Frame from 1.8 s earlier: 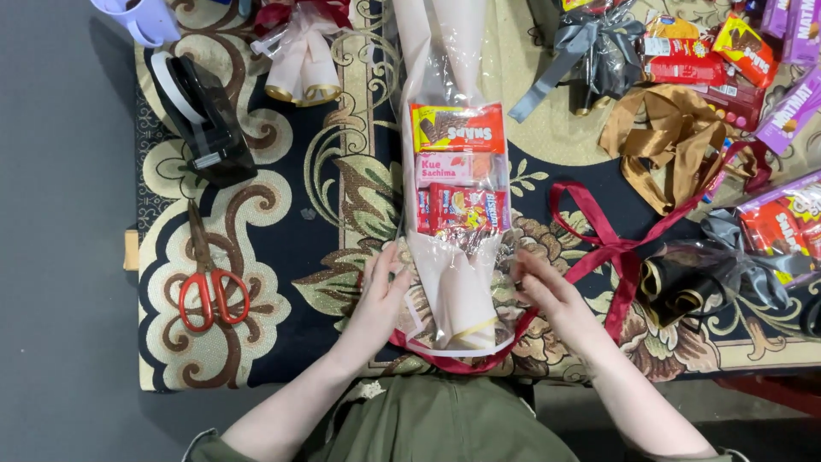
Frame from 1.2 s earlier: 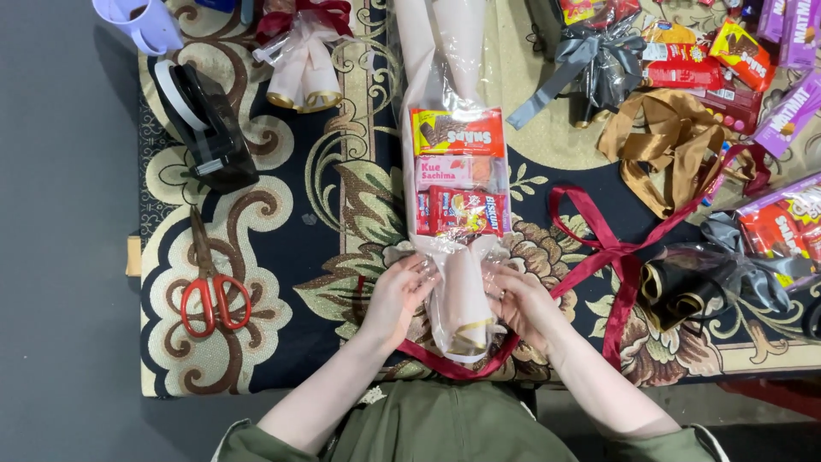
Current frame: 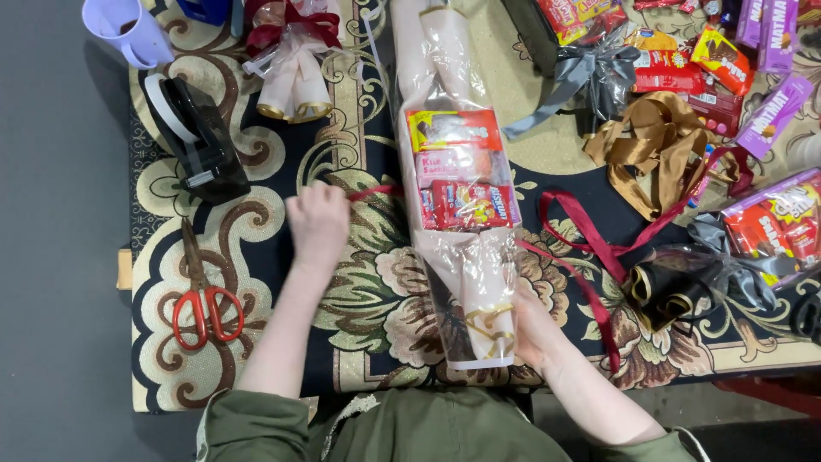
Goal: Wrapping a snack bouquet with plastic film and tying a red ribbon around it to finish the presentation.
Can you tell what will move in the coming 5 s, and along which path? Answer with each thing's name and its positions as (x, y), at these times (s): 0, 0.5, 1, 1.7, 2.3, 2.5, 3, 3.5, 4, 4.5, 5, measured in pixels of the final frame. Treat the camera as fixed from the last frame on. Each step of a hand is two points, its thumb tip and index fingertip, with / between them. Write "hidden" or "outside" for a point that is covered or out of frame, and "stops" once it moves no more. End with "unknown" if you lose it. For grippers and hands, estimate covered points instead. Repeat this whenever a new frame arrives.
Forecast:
pink snack bouquet in clear film: (457, 171) (448, 187) (448, 187) (444, 182) stops
red satin ribbon: (395, 191) (506, 239) (508, 242) (497, 238) (492, 254) (495, 257) (502, 259) (469, 245) (482, 220) (466, 236) (450, 269)
left hand: (343, 205)/(337, 202) (336, 206)/(337, 179) (369, 252)/(372, 251) (387, 241)/(391, 230) (390, 253)/(396, 255) (388, 260)/(385, 277) (379, 254)/(395, 255) (441, 213)/(456, 210) (490, 224)/(503, 210) (472, 210)/(485, 213) (466, 233)/(491, 230)
right hand: (497, 282)/(485, 277) (502, 271)/(507, 264) (541, 258)/(540, 254) (488, 249)/(489, 228) (510, 266)/(486, 255) (514, 262)/(495, 254) (543, 255)/(535, 250) (510, 257)/(505, 242) (496, 187)/(497, 175) (501, 274)/(492, 228) (478, 249)/(465, 222)

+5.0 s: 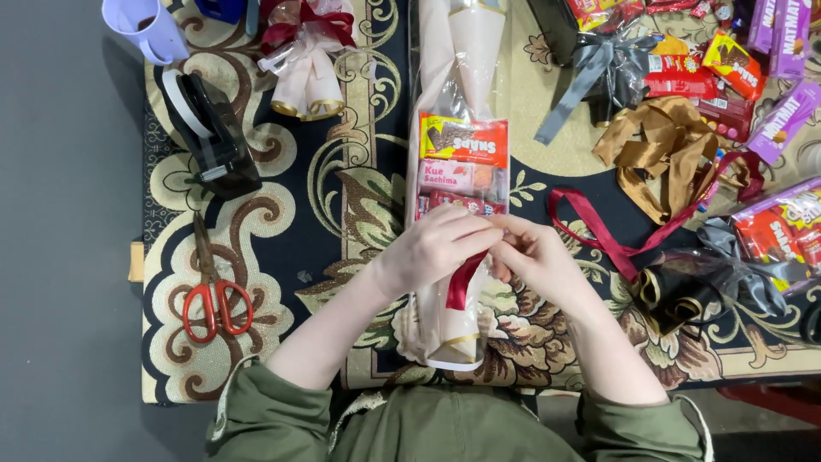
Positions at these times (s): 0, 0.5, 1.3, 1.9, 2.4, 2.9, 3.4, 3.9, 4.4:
red satin ribbon: (464, 269) (466, 253) (441, 261) (458, 258) (458, 258) (460, 259) (463, 263) (460, 272) (447, 271)
left hand: (483, 234)/(509, 231) (417, 246)/(436, 257) (378, 258)/(373, 246) (420, 262)/(419, 262) (420, 266)/(422, 264) (431, 276)/(428, 266) (423, 284)/(430, 269) (409, 250)/(407, 232) (403, 248)/(396, 229)
right hand: (492, 250)/(480, 222) (547, 230)/(535, 219) (490, 269)/(489, 260) (499, 262)/(498, 254) (492, 264)/(498, 251) (490, 263)/(494, 255) (504, 270)/(495, 256) (514, 230)/(500, 232) (507, 235)/(494, 239)

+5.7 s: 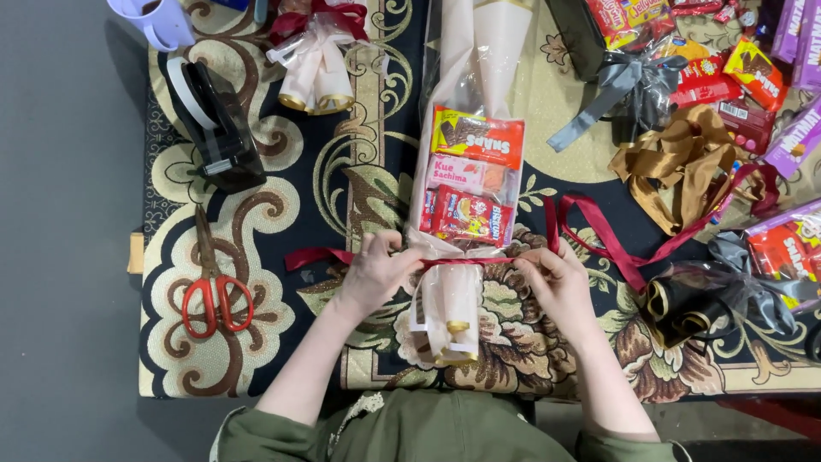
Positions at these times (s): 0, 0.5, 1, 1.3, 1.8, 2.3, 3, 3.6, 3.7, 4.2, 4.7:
left hand: (420, 260)/(413, 259) (373, 250)/(364, 253) (377, 247)/(367, 253) (379, 249)/(370, 254) (423, 269)/(434, 259) (432, 253)/(431, 252) (404, 246)/(406, 253) (382, 248)/(396, 247) (382, 249)/(394, 249) (401, 261)/(401, 263) (444, 261)/(450, 264)
right hand: (517, 264)/(520, 263) (538, 274)/(540, 275) (542, 269)/(549, 247) (485, 273)/(490, 263) (491, 269)/(487, 265) (477, 312)/(477, 291) (491, 268)/(487, 265) (512, 271)/(507, 270) (511, 271)/(508, 270) (507, 273)/(507, 271) (505, 284)/(504, 282)

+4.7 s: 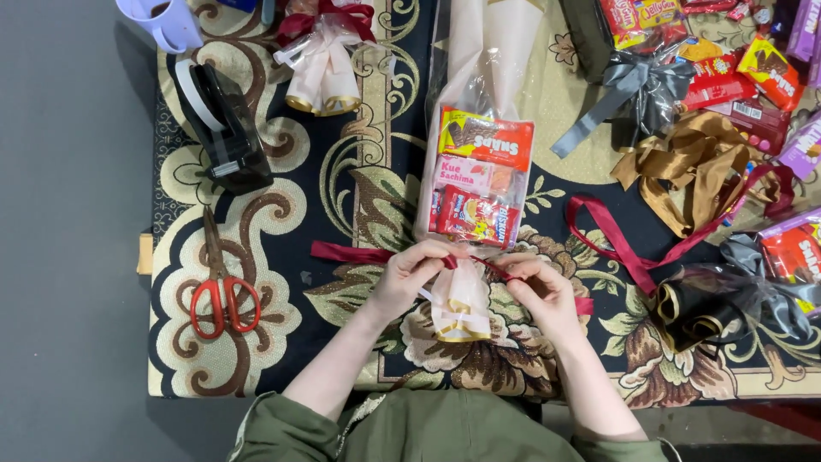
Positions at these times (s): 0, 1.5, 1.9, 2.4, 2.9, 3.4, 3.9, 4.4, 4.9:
red satin ribbon: (462, 261) (468, 260) (468, 262) (459, 263) (466, 253) (450, 254) (443, 253) (467, 242) (472, 247)
left hand: (445, 260)/(452, 263) (461, 255)/(469, 252) (467, 257)/(474, 256) (466, 249)/(470, 248) (464, 244)/(470, 242) (399, 251)/(398, 237) (402, 244)/(414, 247) (459, 237)/(466, 232) (466, 239)/(470, 230)
right hand: (508, 282)/(507, 280) (483, 259)/(475, 245) (479, 259)/(477, 254) (469, 264)/(470, 261) (478, 251)/(481, 247) (510, 268)/(511, 257) (500, 287)/(500, 293) (478, 249)/(483, 244) (471, 244)/(475, 236)

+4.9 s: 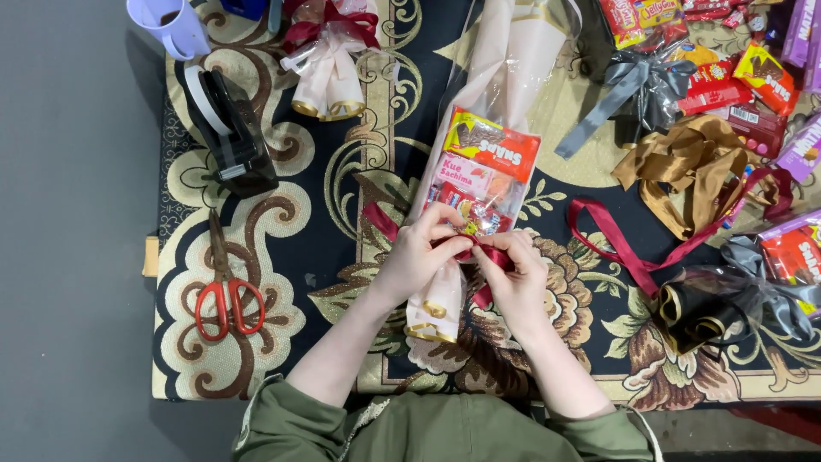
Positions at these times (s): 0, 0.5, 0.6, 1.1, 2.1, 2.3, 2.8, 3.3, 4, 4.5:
left hand: (468, 242)/(473, 233) (464, 245)/(459, 257) (462, 243)/(457, 255) (467, 245)/(474, 239) (465, 251)/(472, 237) (463, 244)/(470, 237) (464, 244)/(469, 237) (473, 251)/(478, 259) (478, 256)/(479, 268) (472, 257)/(464, 279)
right hand: (474, 248)/(478, 240) (495, 240)/(487, 230) (506, 237)/(491, 229) (494, 256)/(493, 220) (495, 265)/(473, 250) (485, 275)/(486, 294) (487, 299)/(487, 288) (481, 264)/(481, 254) (481, 256)/(469, 248) (473, 259)/(466, 256)

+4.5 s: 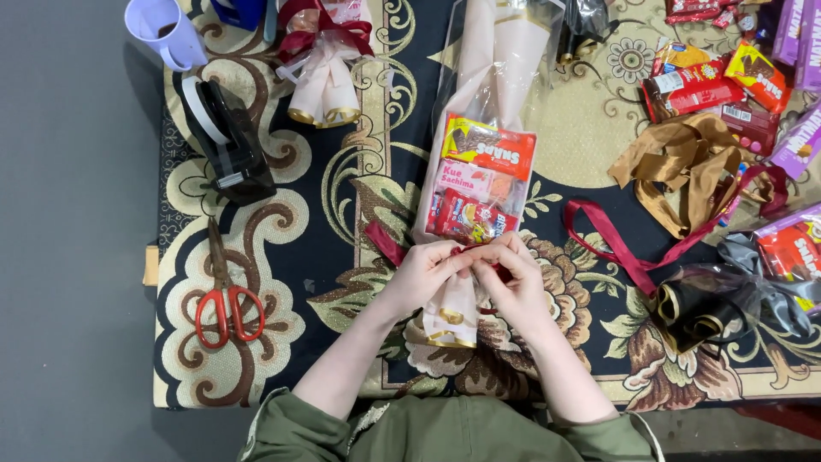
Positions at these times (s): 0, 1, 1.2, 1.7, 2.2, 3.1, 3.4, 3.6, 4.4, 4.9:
red satin ribbon: (462, 254) (462, 271) (471, 267) (469, 268) (476, 269) (475, 272) (474, 269) (474, 268) (469, 271) (461, 264)
left hand: (469, 259)/(461, 280) (462, 270)/(469, 268) (467, 274)/(469, 274) (472, 274)/(470, 273) (443, 268)/(440, 274) (430, 301)/(443, 302) (439, 272)/(425, 265) (440, 271)/(432, 265) (420, 260)/(425, 233) (416, 233)/(433, 220)
right hand: (470, 260)/(463, 258) (464, 272)/(461, 257) (466, 267)/(467, 259) (486, 269)/(488, 266) (528, 272)/(533, 272) (520, 285)/(518, 275) (514, 283)/(516, 271) (513, 281)/(515, 274) (517, 272)/(512, 244) (521, 277)/(511, 247)

